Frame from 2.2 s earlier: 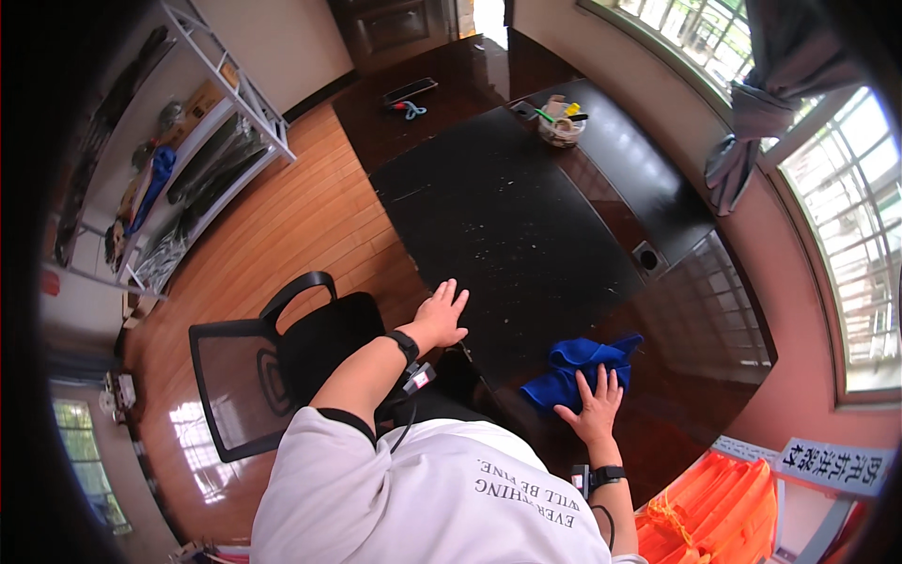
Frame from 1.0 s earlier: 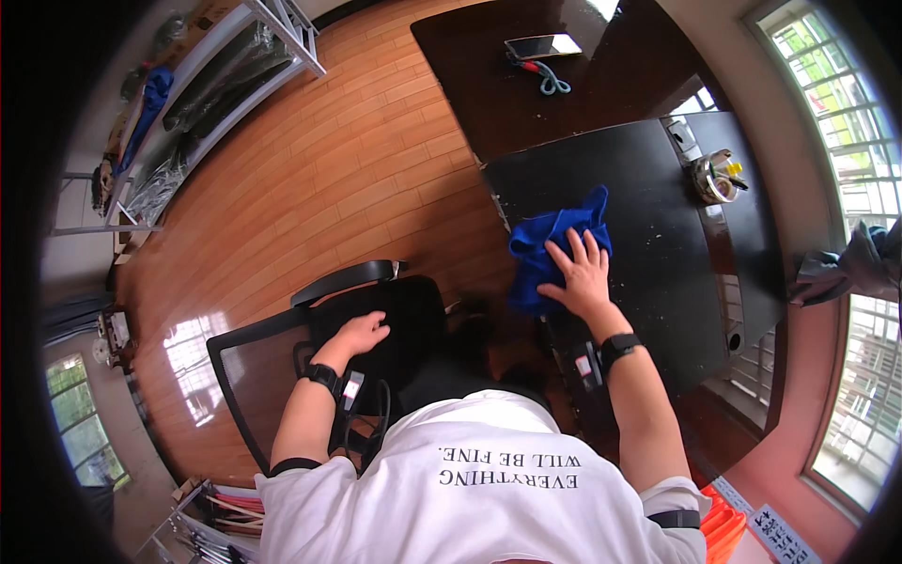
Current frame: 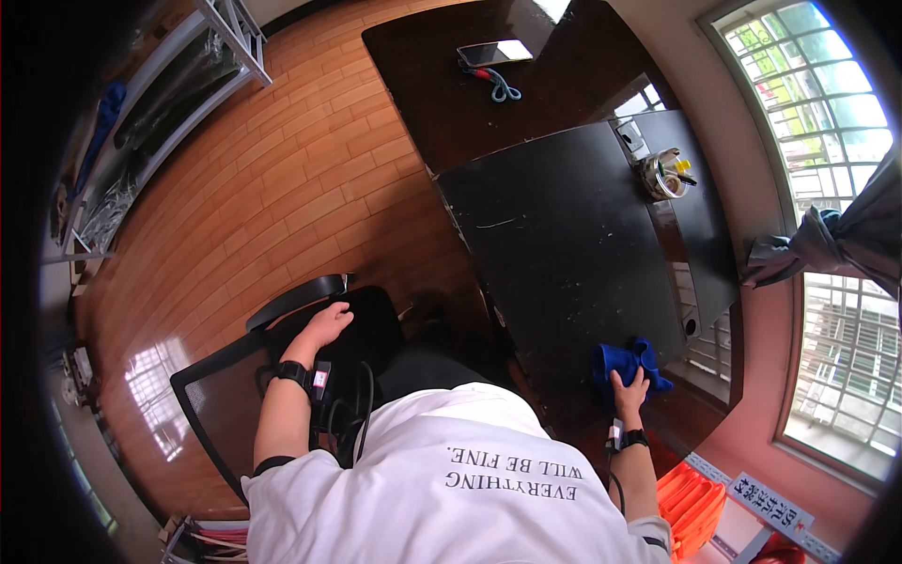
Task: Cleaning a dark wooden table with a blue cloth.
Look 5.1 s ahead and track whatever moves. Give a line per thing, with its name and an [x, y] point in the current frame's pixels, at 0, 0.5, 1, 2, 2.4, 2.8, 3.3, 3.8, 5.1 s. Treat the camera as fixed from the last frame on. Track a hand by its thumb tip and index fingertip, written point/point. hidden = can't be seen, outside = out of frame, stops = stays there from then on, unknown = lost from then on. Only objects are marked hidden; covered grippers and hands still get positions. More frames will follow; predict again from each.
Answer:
blue cleaning cloth: [629, 369] [589, 218] [610, 323] [595, 265] [566, 259] [635, 339] [578, 256] [586, 262] [571, 249]
black mesh-back office chair: [282, 369] [282, 369] [282, 369] [282, 369] [282, 369] [282, 369] [282, 369] [282, 369] [287, 388]
left hand: [352, 314]/[347, 304] [366, 327]/[359, 309] [457, 273]/[465, 237] [476, 240]/[479, 229] [467, 238]/[474, 222] [330, 260]/[321, 253] [334, 331]/[323, 322] [334, 362]/[323, 356] [334, 311]/[335, 297]
right hand: [613, 372]/[643, 363] [566, 247]/[584, 215] [598, 361]/[608, 339] [564, 288]/[590, 259] [549, 312]/[558, 282] [604, 352]/[628, 338] [554, 293]/[564, 271] [571, 295]/[579, 271] [564, 287]/[568, 263]

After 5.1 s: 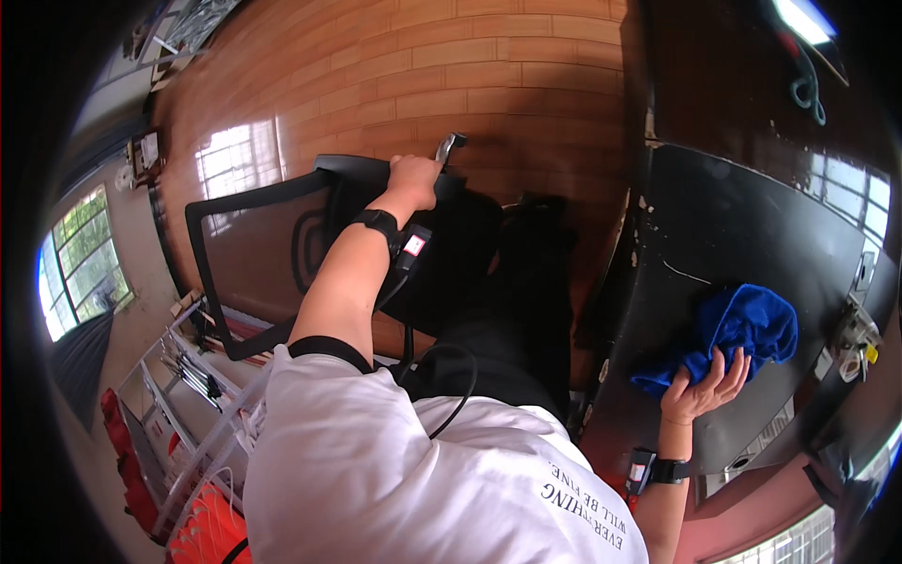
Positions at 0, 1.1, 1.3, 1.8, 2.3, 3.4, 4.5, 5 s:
blue cleaning cloth: [730, 336] [736, 347] [734, 351] [735, 351] [737, 337] [650, 406] [714, 408] [723, 188]
black mesh-back office chair: [335, 254] [312, 192] [314, 164] [366, 136] [374, 139] [378, 181] [365, 164] [361, 164]
left hand: [423, 197]/[432, 179] [395, 201]/[394, 184] [403, 179]/[404, 159] [430, 160]/[424, 145] [450, 145]/[433, 128] [484, 156]/[483, 134] [439, 115]/[435, 99] [434, 112]/[429, 96]
right hand: [691, 368]/[716, 347] [700, 366]/[730, 359] [699, 371]/[729, 361] [702, 372]/[736, 366] [712, 356]/[749, 343] [623, 399]/[654, 409] [722, 403]/[734, 418] [695, 193]/[741, 184]

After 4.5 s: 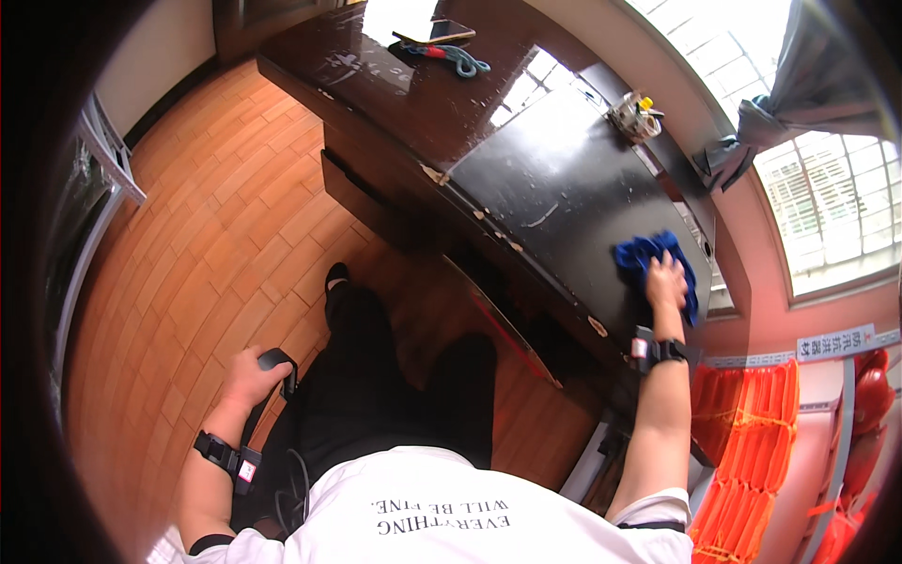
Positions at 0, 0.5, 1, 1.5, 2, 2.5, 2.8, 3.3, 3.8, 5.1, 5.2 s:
blue cleaning cloth: [653, 268] [488, 173] [614, 259] [572, 240] [567, 235] [451, 143] [432, 121] [514, 199] [605, 250] [579, 233] [576, 234]
left hand: [287, 367]/[271, 361] [281, 369]/[264, 364] [445, 263]/[451, 210] [598, 286]/[602, 234] [581, 282]/[586, 229] [465, 168]/[456, 120] [452, 138]/[434, 97] [543, 241]/[534, 188] [618, 288]/[620, 243] [589, 231]/[587, 203] [587, 234]/[584, 206]
right hand: [650, 258]/[666, 251] [482, 196]/[492, 159] [608, 283]/[622, 258] [554, 288]/[576, 242] [550, 292]/[589, 241] [443, 193]/[468, 131] [419, 163]/[452, 108] [515, 264]/[545, 203] [612, 293]/[636, 263] [594, 215]/[595, 201] [590, 221]/[593, 205]

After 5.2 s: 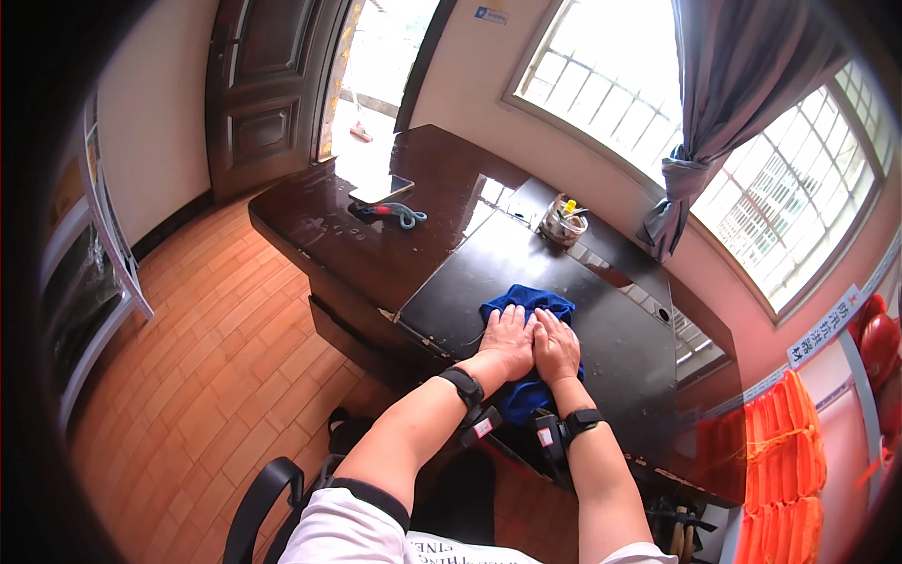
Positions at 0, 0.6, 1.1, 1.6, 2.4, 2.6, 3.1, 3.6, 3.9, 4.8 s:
blue cleaning cloth: [528, 340] [520, 351] [522, 333] [511, 347] [557, 383] [567, 388] [575, 393] [563, 384] [517, 356] [448, 315]
left hand: [536, 337]/[532, 313] [524, 340]/[518, 327] [528, 319]/[525, 299] [520, 350]/[509, 325] [566, 395]/[562, 366] [577, 402]/[576, 373] [582, 405]/[583, 376] [567, 395]/[568, 369] [520, 363]/[519, 337] [450, 322]/[443, 291]
right hand: [537, 325]/[539, 310] [526, 325]/[524, 313] [530, 306]/[531, 294] [515, 336]/[516, 317] [569, 382]/[572, 365] [580, 389]/[588, 371] [585, 393]/[596, 376] [574, 381]/[579, 366] [524, 349]/[529, 330] [448, 307]/[455, 289]

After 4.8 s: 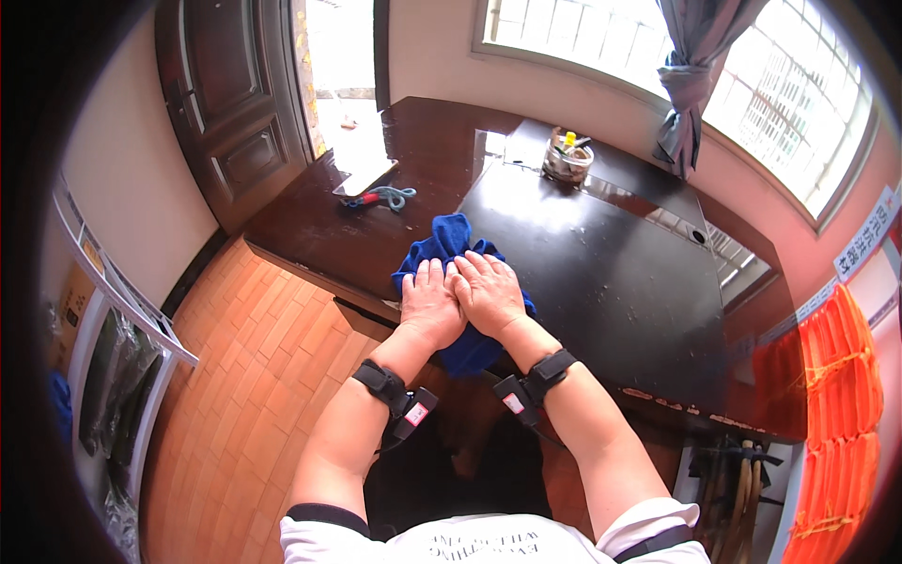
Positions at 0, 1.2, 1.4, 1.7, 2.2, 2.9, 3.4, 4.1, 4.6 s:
blue cleaning cloth: [459, 286] [677, 363] [637, 345] [548, 311] [399, 276] [568, 312] [629, 349] [637, 320] [602, 335]
right hand: [456, 279]/[461, 257] [691, 368]/[694, 354] [647, 336]/[650, 321] [548, 286]/[552, 268] [380, 257]/[383, 239] [576, 291]/[575, 273] [630, 362]/[640, 331] [639, 295]/[641, 278] [597, 324]/[605, 300]

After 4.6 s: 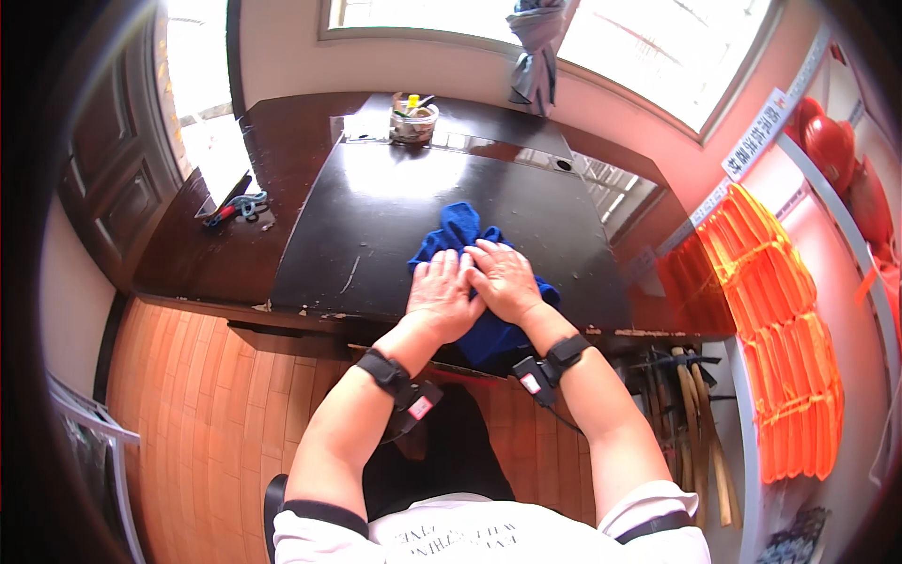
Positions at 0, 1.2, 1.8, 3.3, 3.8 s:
blue cleaning cloth: [476, 282] [546, 298] [531, 233] [539, 250] [677, 282]
left hand: [484, 293]/[465, 257] [554, 324]/[546, 291] [539, 244]/[532, 196] [484, 288]/[474, 252] [480, 291]/[470, 254]
right hand: [468, 273]/[472, 247] [555, 293]/[557, 284] [534, 209]/[545, 193] [515, 249]/[525, 222] [671, 263]/[687, 266]

